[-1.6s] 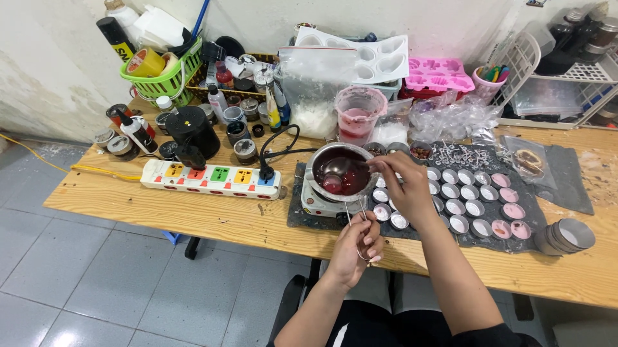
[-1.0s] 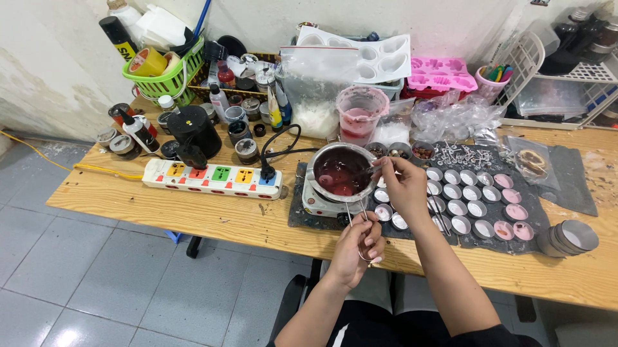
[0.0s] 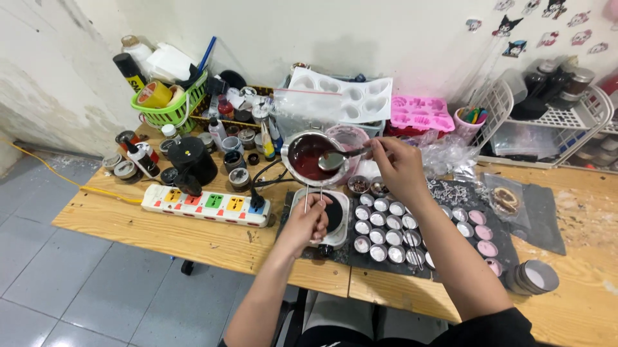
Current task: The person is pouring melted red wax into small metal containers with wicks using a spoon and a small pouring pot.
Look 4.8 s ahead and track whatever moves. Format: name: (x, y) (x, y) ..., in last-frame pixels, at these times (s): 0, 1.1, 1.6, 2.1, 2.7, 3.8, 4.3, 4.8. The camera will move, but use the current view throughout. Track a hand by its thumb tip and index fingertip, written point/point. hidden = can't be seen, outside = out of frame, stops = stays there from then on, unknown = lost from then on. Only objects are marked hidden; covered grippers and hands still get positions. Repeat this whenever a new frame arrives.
steel melting pot with wire handle: (315, 158) (316, 115) (317, 114) (317, 113) (303, 120) (321, 199) stops
metal spoon: (345, 156) (354, 115) (357, 117) (364, 119) (384, 129) (336, 192) (324, 188) (332, 199)
left hand: (323, 203)/(328, 205) (325, 155)/(322, 158) (324, 153)/(320, 155) (324, 151)/(321, 153) (310, 160)/(309, 163) (334, 245)/(338, 244) stops
right hand: (374, 143)/(368, 144) (375, 107)/(371, 106) (376, 109)/(373, 109) (389, 112)/(383, 110) (432, 138)/(419, 133) (349, 199)/(346, 193) (333, 199)/(330, 192) (340, 204)/(339, 198)

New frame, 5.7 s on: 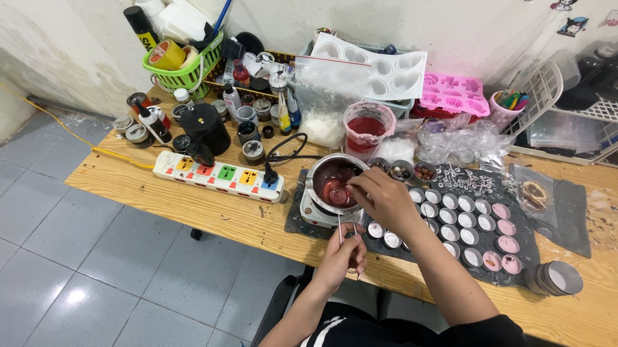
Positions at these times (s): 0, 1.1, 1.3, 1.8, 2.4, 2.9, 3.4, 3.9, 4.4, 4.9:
metal spoon: (348, 180) (351, 178) (350, 180) (354, 171) (352, 172) (354, 177) (356, 187) (354, 185) (360, 182) (361, 188)
right hand: (350, 190)/(351, 183) (365, 188)/(360, 180) (360, 190)/(356, 182) (367, 189)/(361, 179) (364, 189)/(358, 179) (367, 193)/(361, 182) (372, 198)/(366, 189) (365, 205)/(358, 193) (383, 176)/(378, 176) (373, 194)/(371, 189)

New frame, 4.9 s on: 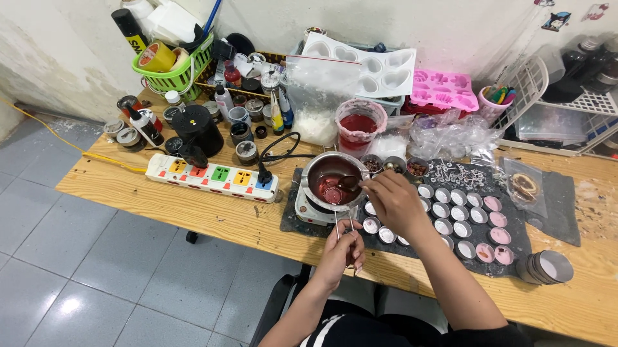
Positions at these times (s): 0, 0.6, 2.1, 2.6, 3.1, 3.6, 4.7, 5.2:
metal spoon: (355, 184) (353, 171) (353, 192) stops
metal tweezers: hidden hidden (431, 231) (431, 231) (424, 223) (367, 174) (367, 166) (497, 150)
right hand: (366, 189)/(365, 185) (366, 185)/(361, 175) (363, 202)/(360, 196) (362, 214)/(363, 191) (421, 228)/(431, 229) (388, 184)/(387, 173) (389, 171)/(381, 171) (507, 170)/(503, 173)

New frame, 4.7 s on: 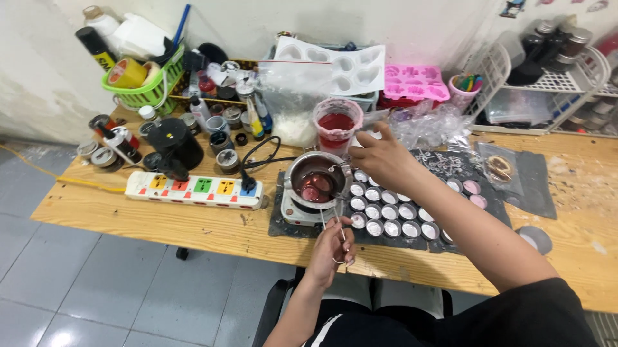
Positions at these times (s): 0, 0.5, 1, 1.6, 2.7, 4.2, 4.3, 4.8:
metal tweezers: (344, 163) (466, 135) (461, 140) (425, 138) (326, 177) (335, 171) stops
right hand: (366, 166)/(359, 167) (477, 154)/(474, 158) (464, 154)/(462, 156) (431, 145)/(435, 140) (333, 180)/(334, 174) (341, 174)/(345, 166) (337, 179)/(339, 173) (341, 178)/(343, 174)

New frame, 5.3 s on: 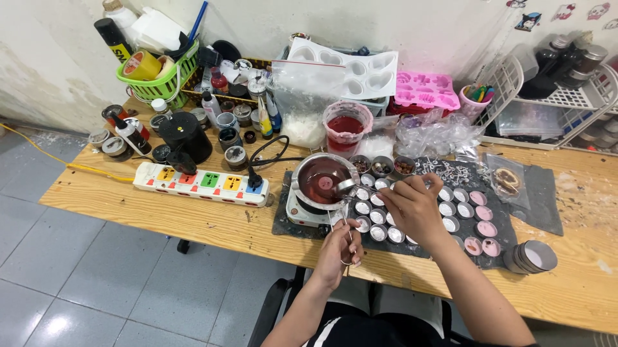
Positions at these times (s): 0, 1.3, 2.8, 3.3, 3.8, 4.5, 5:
metal tweezers: (368, 189) (424, 187) (495, 231) (479, 194) (341, 181) (336, 179) (342, 174)
emptied metal tealight cup: (346, 185) (396, 181) hidden hidden hidden hidden hidden
pink tealight cup with red flecks: (473, 246) hidden (483, 243) (460, 202) (328, 194) (316, 194) (316, 194)
left hand: (345, 226)/(357, 228) (346, 223)/(359, 226) (348, 223)/(362, 224) (351, 224)/(363, 225) (356, 228)/(365, 228) stops
right hand: (378, 196)/(382, 193) (436, 194)/(440, 191) (501, 235)/(507, 232) (495, 197)/(496, 196) (349, 178)/(352, 174) (343, 181)/(346, 177) (350, 177)/(350, 173)

